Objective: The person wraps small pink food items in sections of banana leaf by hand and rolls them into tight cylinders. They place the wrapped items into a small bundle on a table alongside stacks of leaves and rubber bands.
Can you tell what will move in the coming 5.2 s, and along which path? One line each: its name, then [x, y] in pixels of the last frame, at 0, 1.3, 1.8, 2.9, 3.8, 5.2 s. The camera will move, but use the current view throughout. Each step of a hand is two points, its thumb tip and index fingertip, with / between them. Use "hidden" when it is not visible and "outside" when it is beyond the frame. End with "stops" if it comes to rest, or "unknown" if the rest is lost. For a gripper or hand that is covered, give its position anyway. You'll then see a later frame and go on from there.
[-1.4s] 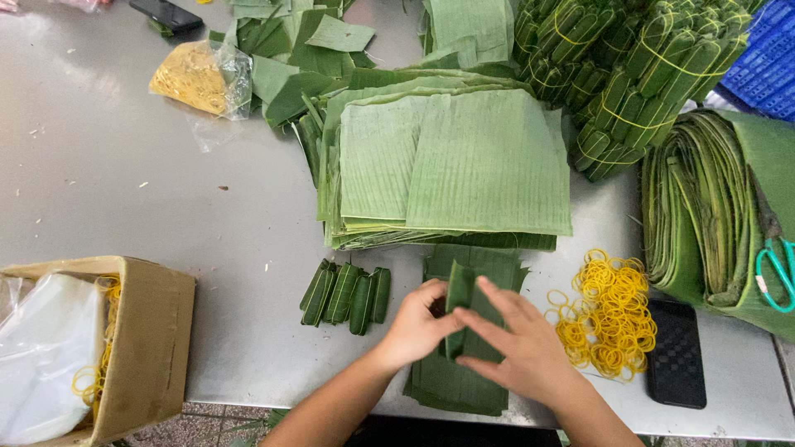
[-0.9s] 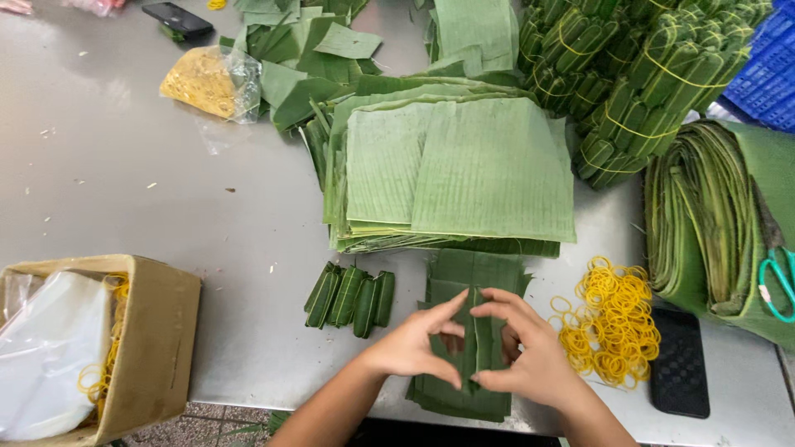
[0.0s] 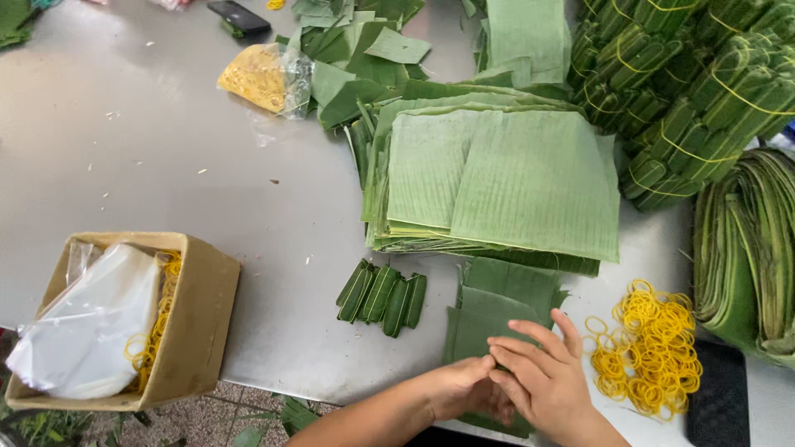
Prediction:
rolled banana leaf packet: hidden [468, 374] [496, 380] [444, 349] [421, 395] hidden
large pale banana leaf sheet: [537, 184] [537, 184] [537, 184] [537, 184] [537, 184] [619, 181]
left hand: [486, 357]/[511, 393] [475, 426]/[472, 333] [478, 429]/[497, 339] [463, 380]/[422, 331] outside/[431, 348] [270, 241]/[273, 224]
right hand: [495, 371]/[498, 352] [613, 347]/[619, 339] [523, 363]/[526, 356] [508, 353]/[477, 317] [463, 363]/[447, 352] [626, 262]/[623, 239]

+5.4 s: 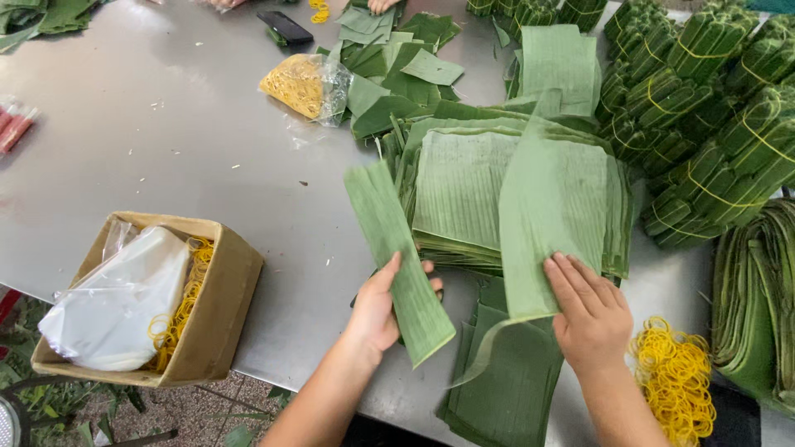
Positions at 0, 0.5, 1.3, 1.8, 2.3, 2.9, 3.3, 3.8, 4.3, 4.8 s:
narrow banana leaf strip: [400, 263] [453, 361] [499, 324] [567, 350] [558, 342] [515, 350] [512, 356] stops
bunch of plastic-wrapped pink sticks: hidden hidden [285, 141] [293, 139] [316, 151] [326, 238] [317, 246] stops
plastic-wrapped pink stick: hidden hidden hidden hidden hidden hidden hidden hidden [355, 277] [330, 264]
left hand: [393, 256]/[418, 254] [449, 318]/[472, 324] [375, 232]/[371, 213] [319, 123]/[253, 114] [334, 180]/[315, 136] [348, 272]/[350, 265] [357, 263]/[345, 259] [339, 266]/[336, 245] [358, 280]/[353, 258] [328, 253]/[332, 252]
right hand: [571, 296]/[556, 261] [498, 365]/[483, 334] [538, 340]/[530, 327] [595, 339]/[595, 333] [596, 347]/[598, 344] [505, 406]/[490, 377] [503, 411]/[489, 382] [504, 416]/[488, 386] [502, 416]/[487, 385] [497, 419]/[492, 382]

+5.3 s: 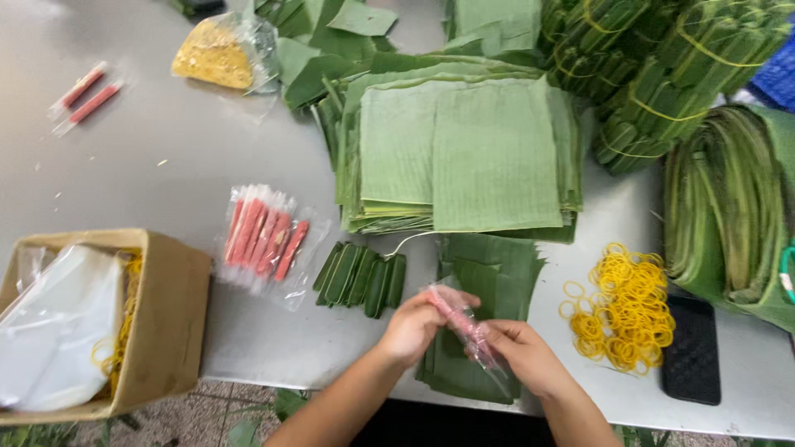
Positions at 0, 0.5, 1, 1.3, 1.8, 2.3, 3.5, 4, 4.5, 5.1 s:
dark green banana leaf wrapper: [463, 366] [463, 366] [463, 366] [463, 366] [463, 366] [463, 366] [472, 340] [471, 333] [473, 327] [475, 324]
left hand: [443, 314]/[462, 300] [462, 327]/[473, 326] [458, 331]/[466, 331] [438, 316]/[448, 312] [459, 334]/[451, 325] [468, 309]/[464, 302] [451, 393]/[459, 374] [459, 347]/[462, 338] [470, 346]/[462, 334] [469, 335]/[468, 318]
right hand: [485, 325]/[469, 335] [483, 342]/[479, 315] [477, 349]/[470, 327] [493, 344]/[485, 346] [483, 339]/[491, 332] [481, 314]/[479, 301] [478, 326]/[476, 305] [484, 362]/[476, 330] [488, 339]/[477, 329] [480, 335]/[482, 318]

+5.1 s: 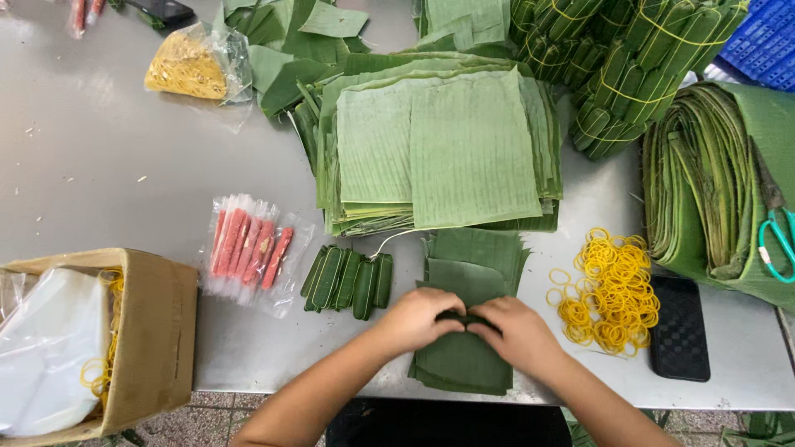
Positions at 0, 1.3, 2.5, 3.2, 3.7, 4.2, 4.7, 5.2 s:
dark green banana leaf wrapper: [466, 319] [463, 311] [475, 344] [502, 352] [480, 327] [476, 337] [456, 302] [456, 343]
yellow rubber band: hidden hidden hidden hidden hidden [499, 293] [456, 299] [473, 307]
left hand: [460, 330]/[459, 313] [464, 315]/[473, 295] [468, 346]/[487, 326] [490, 387]/[497, 312] [478, 370]/[474, 289] [466, 387]/[472, 299] [469, 333]/[467, 273] [483, 348]/[455, 314]
right hand: [472, 330]/[473, 312] [479, 353]/[475, 299] [470, 357]/[469, 334] [503, 317]/[492, 317] [562, 277]/[566, 271] [505, 301]/[493, 306] [463, 340]/[471, 333] [472, 315]/[461, 278]

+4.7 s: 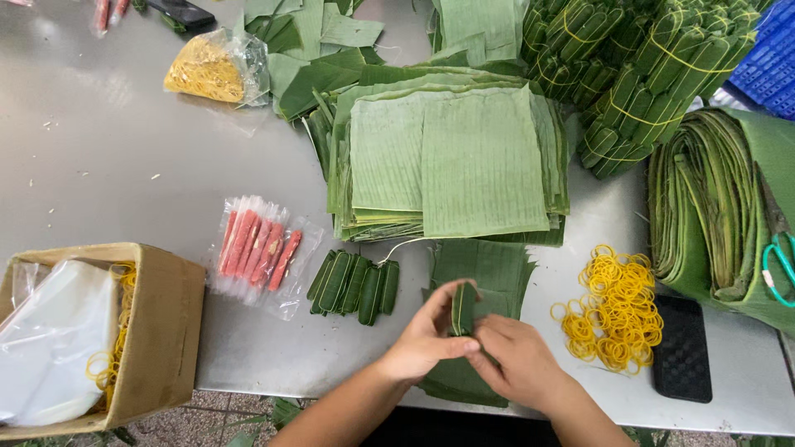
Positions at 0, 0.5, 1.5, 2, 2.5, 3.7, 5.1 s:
large pale banana leaf sheet: [483, 163] [483, 163] [483, 163] [449, 252] [490, 236] [361, 234] [473, 365]
dark green banana leaf wrapper: [462, 310] [461, 351] [355, 312] hidden hidden hidden hidden
yellow rubber band: [461, 308] [478, 317] hidden hidden hidden hidden hidden
left hand: [474, 343]/[473, 283] [487, 358]/[462, 322] [364, 348]/[364, 285] [373, 294]/[389, 266] [372, 286]/[389, 281] [399, 253]/[420, 243] [465, 382]/[457, 373]
right hand: [467, 349]/[476, 343] [477, 325]/[465, 288] [456, 264]/[462, 247] [439, 331]/[429, 308] [519, 263]/[511, 255] [467, 321]/[460, 327] [496, 338]/[498, 334]

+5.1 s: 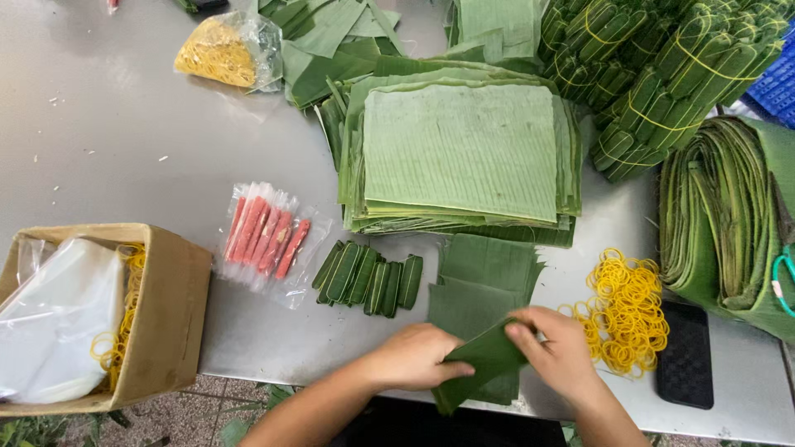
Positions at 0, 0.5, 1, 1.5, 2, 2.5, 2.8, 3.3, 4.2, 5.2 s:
large pale banana leaf sheet: [482, 360] [511, 286] [478, 307] [475, 309] [476, 309] [477, 305] [479, 298] stops
plastic-wrapped pink stick: [292, 248] [292, 248] [300, 235] [301, 235] [314, 243] [318, 248] [457, 327] [469, 326] [474, 331] hidden
left hand: [474, 377]/[465, 368] [460, 370]/[470, 342] [298, 241]/[301, 225] [298, 229]/[284, 232] [314, 237]/[307, 231] [326, 250]/[327, 239] [456, 319]/[456, 317] [459, 317]/[458, 316] [447, 323]/[453, 328] [472, 314]/[474, 306]
right hand: [506, 334]/[507, 330] [518, 333]/[503, 304] [476, 357]/[458, 328] [472, 359]/[456, 331] [473, 359]/[457, 331] [460, 366]/[457, 328] [485, 339]/[466, 328] [498, 344]/[484, 336] [511, 339]/[504, 359] [486, 336]/[487, 316]

